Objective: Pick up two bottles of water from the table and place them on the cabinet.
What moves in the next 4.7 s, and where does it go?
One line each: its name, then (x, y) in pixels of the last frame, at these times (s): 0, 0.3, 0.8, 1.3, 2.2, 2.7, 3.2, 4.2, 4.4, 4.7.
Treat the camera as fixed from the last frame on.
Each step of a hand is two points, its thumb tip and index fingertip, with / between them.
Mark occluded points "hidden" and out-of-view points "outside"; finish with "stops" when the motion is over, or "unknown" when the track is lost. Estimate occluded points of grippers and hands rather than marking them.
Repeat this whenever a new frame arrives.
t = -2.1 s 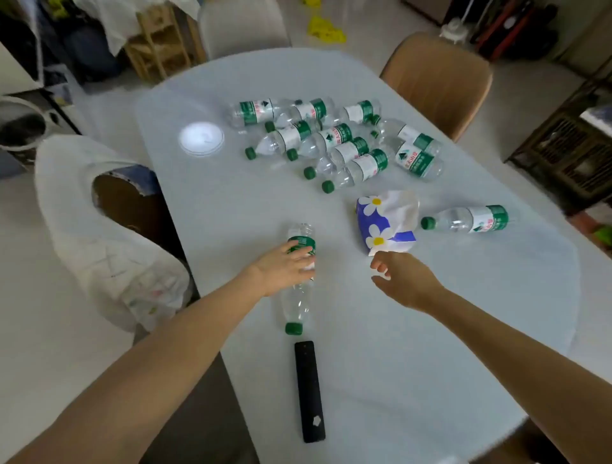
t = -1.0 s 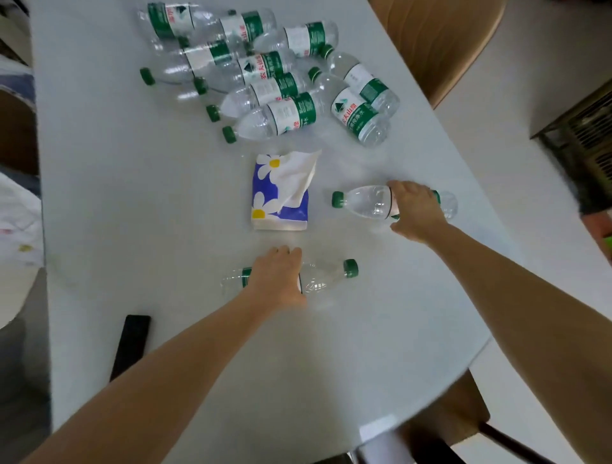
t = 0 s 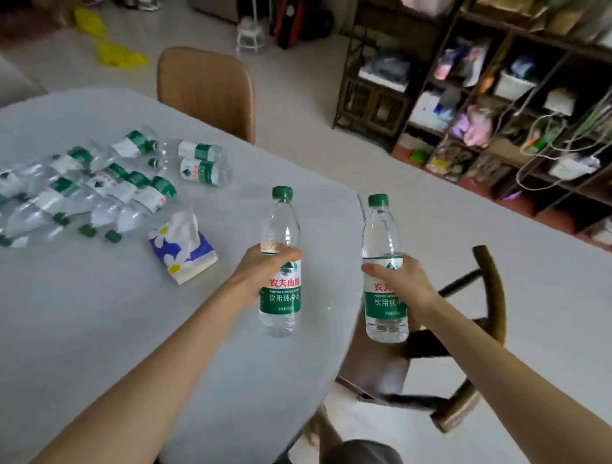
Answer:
green-capped water bottle: (280, 266) (496, 342) outside outside outside outside outside outside outside outside
green-capped water bottle: (383, 271) (607, 399) outside outside outside outside outside outside outside outside
left hand: (303, 257)/(298, 255) (483, 314)/(468, 311) outside outside outside outside outside outside outside outside
right hand: (363, 270)/(371, 264) (567, 363)/(567, 368) outside outside outside outside outside outside outside outside

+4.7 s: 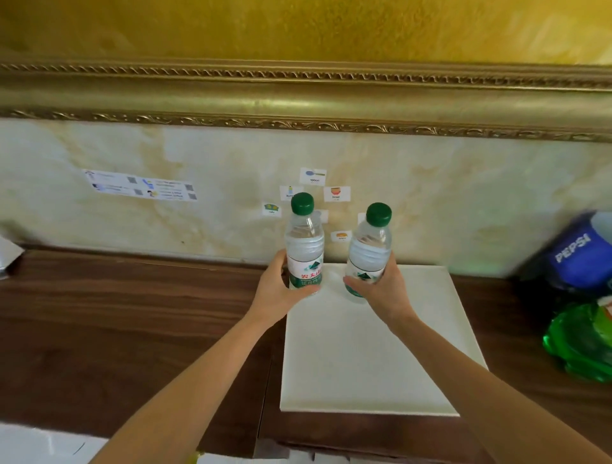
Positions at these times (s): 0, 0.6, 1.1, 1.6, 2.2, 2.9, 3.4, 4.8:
green-capped water bottle: (305, 246) (305, 239) (304, 237) (304, 236) (302, 237) (313, 262) hidden hidden
green-capped water bottle: (368, 252) (367, 253) (367, 252) (344, 239) (343, 240) (350, 280) hidden hidden
left hand: (322, 288)/(302, 252) (319, 280)/(308, 248) (314, 281)/(308, 249) (314, 284)/(308, 250) (313, 284)/(306, 250) outside unknown
right hand: (343, 279)/(365, 254) (342, 281)/(364, 257) (346, 285)/(368, 260) (331, 281)/(348, 243) (332, 283)/(349, 256) (166, 462)/(161, 449) unknown

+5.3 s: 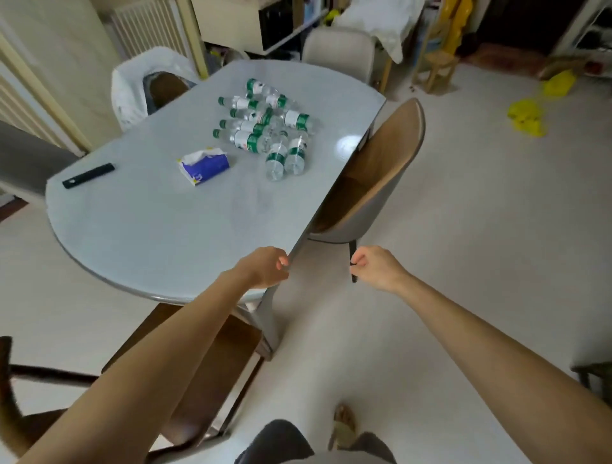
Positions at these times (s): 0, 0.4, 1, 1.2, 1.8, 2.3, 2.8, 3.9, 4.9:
green-capped water bottle: (277, 157) (277, 157) (277, 157) (278, 154) (285, 162) (258, 195) (254, 382) hidden hidden
green-capped water bottle: (297, 153) (297, 153) (296, 150) (298, 151) (314, 150) (270, 168) (247, 305) hidden hidden
left hand: (285, 271)/(287, 264) (278, 191)/(275, 187) (271, 152)/(261, 157) (277, 154)/(266, 159) (293, 156)/(276, 163) (262, 186)/(258, 189) (252, 362)/(246, 372) unknown
right hand: (351, 266)/(352, 261) (321, 184)/(327, 183) (288, 143)/(304, 152) (288, 146)/(302, 149) (308, 153)/(312, 144) (267, 172)/(260, 169) (251, 322)/(232, 310) unknown

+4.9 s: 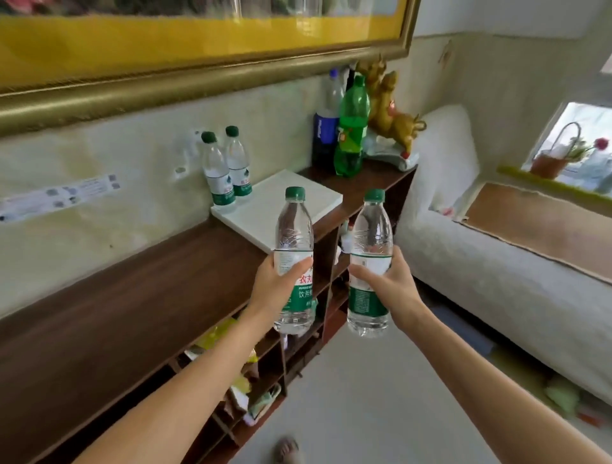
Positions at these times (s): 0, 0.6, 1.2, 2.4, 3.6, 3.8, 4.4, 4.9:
green-capped water bottle: (294, 262) (252, 155) (250, 165) (237, 166) (239, 165) (239, 165) (239, 165) hidden
green-capped water bottle: (370, 264) (296, 143) (277, 145) (255, 156) (257, 160) (257, 160) (257, 160) hidden
white rectangular tray: (277, 208) (277, 208) (277, 208) (277, 208) (284, 197) (285, 196) (302, 189) hidden
left hand: (311, 259)/(304, 251) (262, 175)/(247, 163) (258, 188)/(236, 176) (249, 200)/(223, 187) (241, 231)/(240, 221) (242, 230)/(238, 219) (226, 271)/(217, 272) outside
right hand: (349, 267)/(368, 248) (283, 172)/(289, 156) (264, 178)/(261, 160) (254, 191)/(253, 178) (285, 228)/(285, 224) (285, 229)/(286, 225) (248, 243)/(250, 241) outside

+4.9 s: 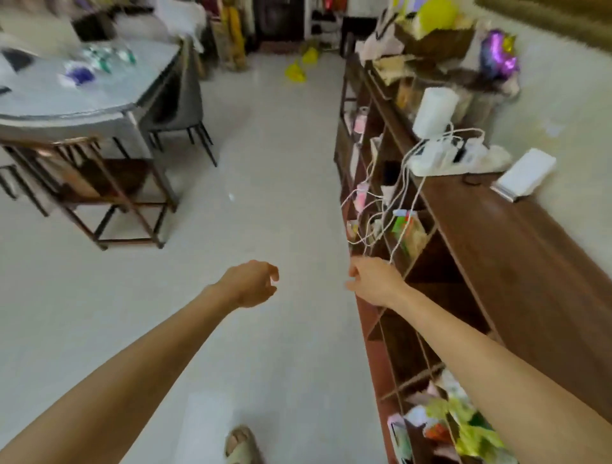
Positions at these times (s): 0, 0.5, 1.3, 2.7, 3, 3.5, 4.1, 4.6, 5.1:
green-capped water bottle: hidden hidden (89, 68) (89, 68) (90, 68) (91, 77) (79, 61) (70, 67) (109, 89)
green-capped water bottle: hidden (118, 55) (118, 55) (118, 55) (115, 53) (120, 63) (97, 38) (63, 48) (71, 76)
left hand: (277, 283)/(279, 277) (143, 187)/(148, 186) (147, 85)/(151, 87) (101, 49)/(92, 54) (94, 55)/(86, 66) (92, 61)/(92, 73) (76, 46)/(80, 53) (68, 50)/(71, 57) (102, 71)/(103, 81)
right hand: (345, 279)/(351, 274) (201, 172)/(207, 173) (176, 72)/(178, 74) (121, 43)/(120, 40) (117, 53)/(114, 47) (120, 61)/(120, 57) (96, 37)/(96, 34) (70, 44)/(64, 46) (83, 68)/(70, 71)

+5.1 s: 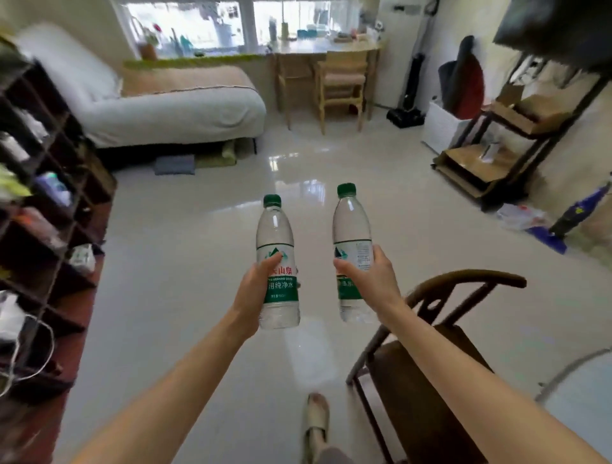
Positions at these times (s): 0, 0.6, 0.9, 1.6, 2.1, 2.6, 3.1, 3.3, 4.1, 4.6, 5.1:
green-capped water bottle: (276, 263) (115, 160) (65, 121) (11, 69) outside outside outside outside outside outside outside
green-capped water bottle: (353, 254) (164, 138) (112, 104) (50, 54) outside outside outside outside outside outside outside
left hand: (283, 258)/(291, 265) (116, 149)/(123, 158) (66, 110)/(71, 119) (12, 61)/(13, 67) outside outside outside outside outside outside outside
right hand: (335, 260)/(351, 250) (150, 141)/(159, 135) (98, 105)/(107, 100) (41, 52)/(46, 51) outside outside outside outside outside outside outside

